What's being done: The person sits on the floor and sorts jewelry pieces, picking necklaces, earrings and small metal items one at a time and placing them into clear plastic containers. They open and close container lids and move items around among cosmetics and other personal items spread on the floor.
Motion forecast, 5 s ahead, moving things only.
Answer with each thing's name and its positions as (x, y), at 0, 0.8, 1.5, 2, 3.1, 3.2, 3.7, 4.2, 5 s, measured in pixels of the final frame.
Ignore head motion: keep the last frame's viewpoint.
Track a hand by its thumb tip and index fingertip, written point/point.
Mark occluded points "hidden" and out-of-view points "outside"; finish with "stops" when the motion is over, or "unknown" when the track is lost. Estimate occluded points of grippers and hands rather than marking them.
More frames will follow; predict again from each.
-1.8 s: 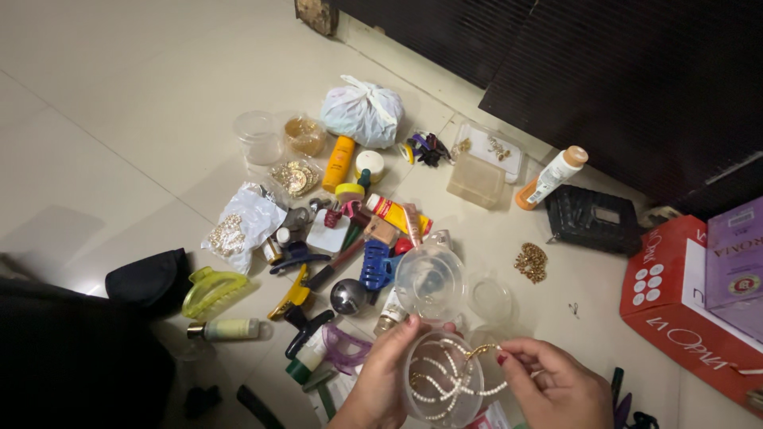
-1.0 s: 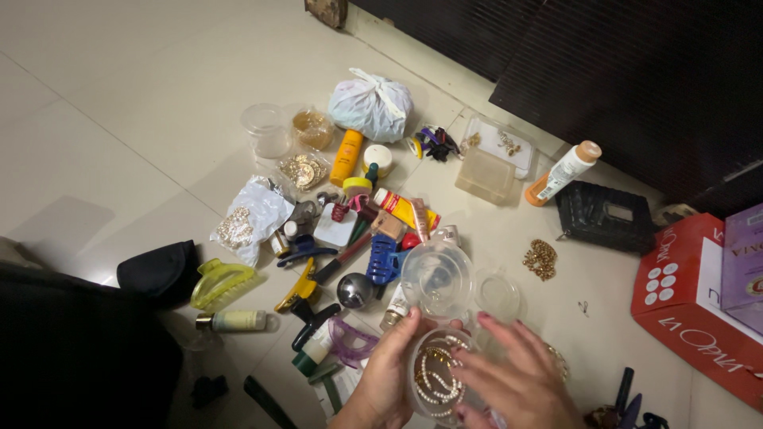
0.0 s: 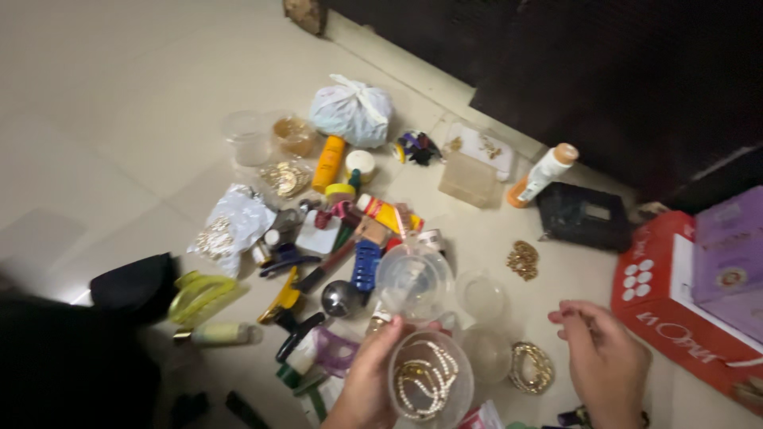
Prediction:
clear round plastic container with hinged lid: (429, 379) (427, 362) (430, 363) (432, 368) (436, 374) (437, 377) (435, 375) (435, 380) (429, 374)
gold chain: (522, 260) (525, 264) (534, 281) (591, 266) (574, 368) (548, 357) (483, 362) (432, 381) (421, 375)
gold chain: hidden hidden (522, 256) (510, 275) (496, 303) stops
right hand: (570, 317)/(564, 306) (528, 289)/(527, 288) (572, 279)/(567, 274) (688, 239)/(666, 231) outside/(662, 278) (698, 275)/(612, 307) (581, 360)/(555, 334) (519, 359)/(510, 328) (549, 308)/(544, 297)

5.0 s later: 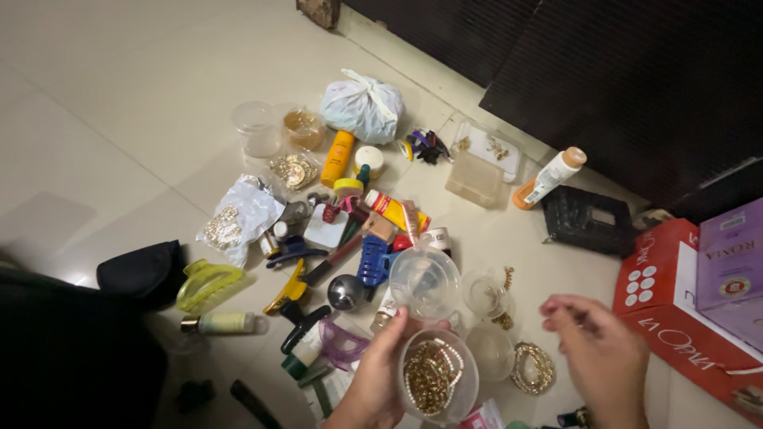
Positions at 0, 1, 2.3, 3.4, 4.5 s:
clear round plastic container with hinged lid: (438, 375) (433, 373) (442, 391) stops
gold chain: (504, 305) (550, 306) (492, 385) (439, 390) (462, 377)
left hand: (398, 310)/(443, 327) (394, 309)/(438, 326) (411, 320)/(455, 342) (407, 320)/(454, 340) (406, 319)/(453, 336)
right hand: (557, 313)/(552, 303) (562, 303)/(555, 297) (525, 386)/(522, 366) (521, 375)/(516, 355) (504, 363)/(488, 359)

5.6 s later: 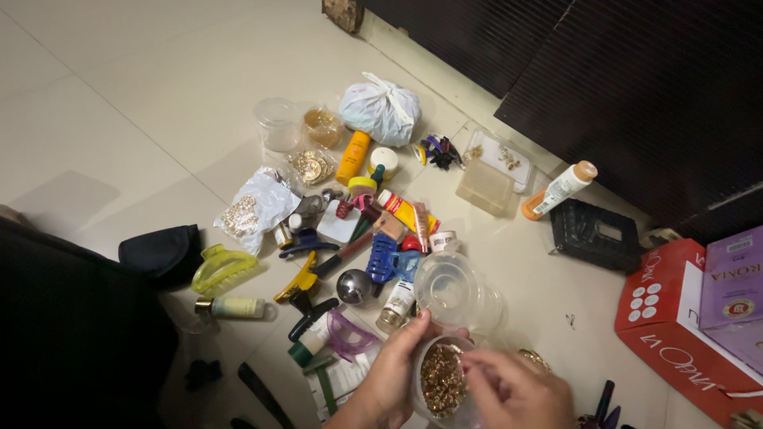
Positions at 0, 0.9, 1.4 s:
clear round plastic container with hinged lid: (448, 379) (441, 363) (431, 356)
left hand: (420, 311)/(463, 334) (409, 307)/(442, 314) (412, 324)/(428, 304)
right hand: (467, 370)/(468, 351) (459, 371)/(469, 322) (441, 407)/(446, 332)

